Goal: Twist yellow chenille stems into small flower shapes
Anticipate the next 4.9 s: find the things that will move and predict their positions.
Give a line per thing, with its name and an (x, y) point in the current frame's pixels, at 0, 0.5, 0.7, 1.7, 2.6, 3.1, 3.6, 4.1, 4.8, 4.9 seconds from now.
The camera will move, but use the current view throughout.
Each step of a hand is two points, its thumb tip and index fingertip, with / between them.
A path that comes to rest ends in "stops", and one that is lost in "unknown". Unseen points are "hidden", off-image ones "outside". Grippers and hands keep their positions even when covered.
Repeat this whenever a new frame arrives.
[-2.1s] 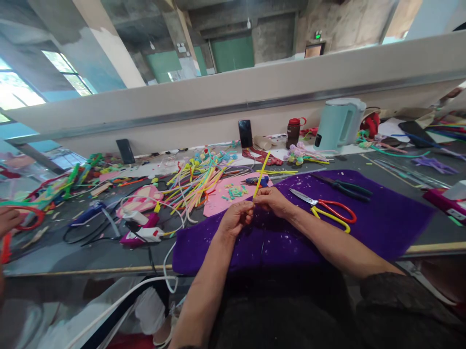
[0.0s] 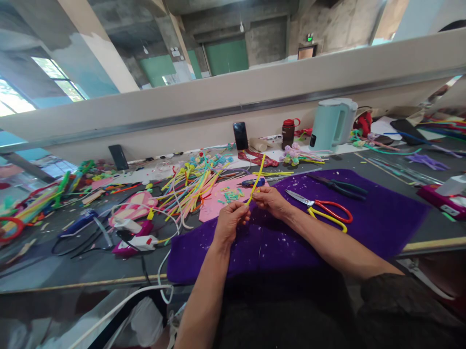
yellow chenille stem: (257, 180) (252, 178) (255, 178) (241, 175) (240, 184) (243, 177) (244, 181) (241, 181) (244, 178) (244, 178)
right hand: (253, 195)/(254, 198) (249, 202)/(251, 206) stops

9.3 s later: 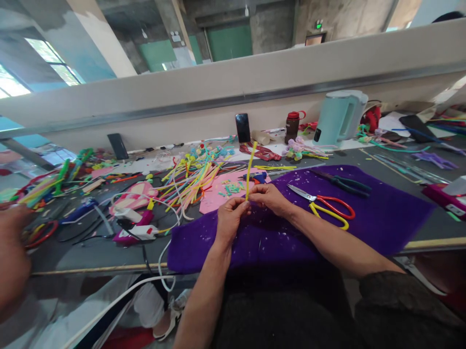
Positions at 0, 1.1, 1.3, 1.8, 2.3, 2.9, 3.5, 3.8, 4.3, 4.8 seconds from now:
yellow chenille stem: (248, 173) (248, 180) (248, 181) (246, 177) (251, 176) (253, 182) (251, 182) (247, 183) (248, 183) (242, 182)
left hand: (249, 203)/(249, 203) (248, 205)/(247, 207) (250, 208)/(249, 210) (250, 206)/(249, 207) (250, 205)/(249, 206) (250, 209)/(250, 213) (249, 206)/(249, 207) stops

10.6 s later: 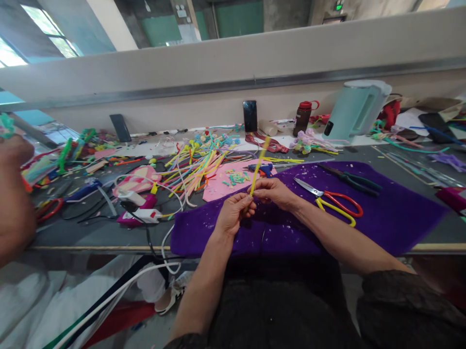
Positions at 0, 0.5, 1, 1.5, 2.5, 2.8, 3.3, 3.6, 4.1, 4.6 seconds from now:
yellow chenille stem: (257, 172) (261, 180) (257, 172) (260, 170) (255, 179) (260, 169) (292, 170) (282, 198) (276, 216) (275, 216)
left hand: (252, 197)/(251, 201) (254, 203)/(253, 207) (253, 202)/(252, 205) (252, 202)/(253, 203) (252, 200)/(251, 204) (253, 200)/(252, 203) (247, 172)/(246, 173) (264, 166)/(265, 165) (281, 185)/(282, 188) (284, 190)/(282, 192)
right hand: (255, 194)/(251, 193) (257, 199)/(255, 198) (254, 197)/(255, 199) (254, 198)/(253, 197) (254, 192)/(250, 195) (253, 192)/(254, 193) (266, 176)/(263, 175) (269, 180)/(262, 177) (287, 171)/(283, 176) (285, 175)/(281, 179)

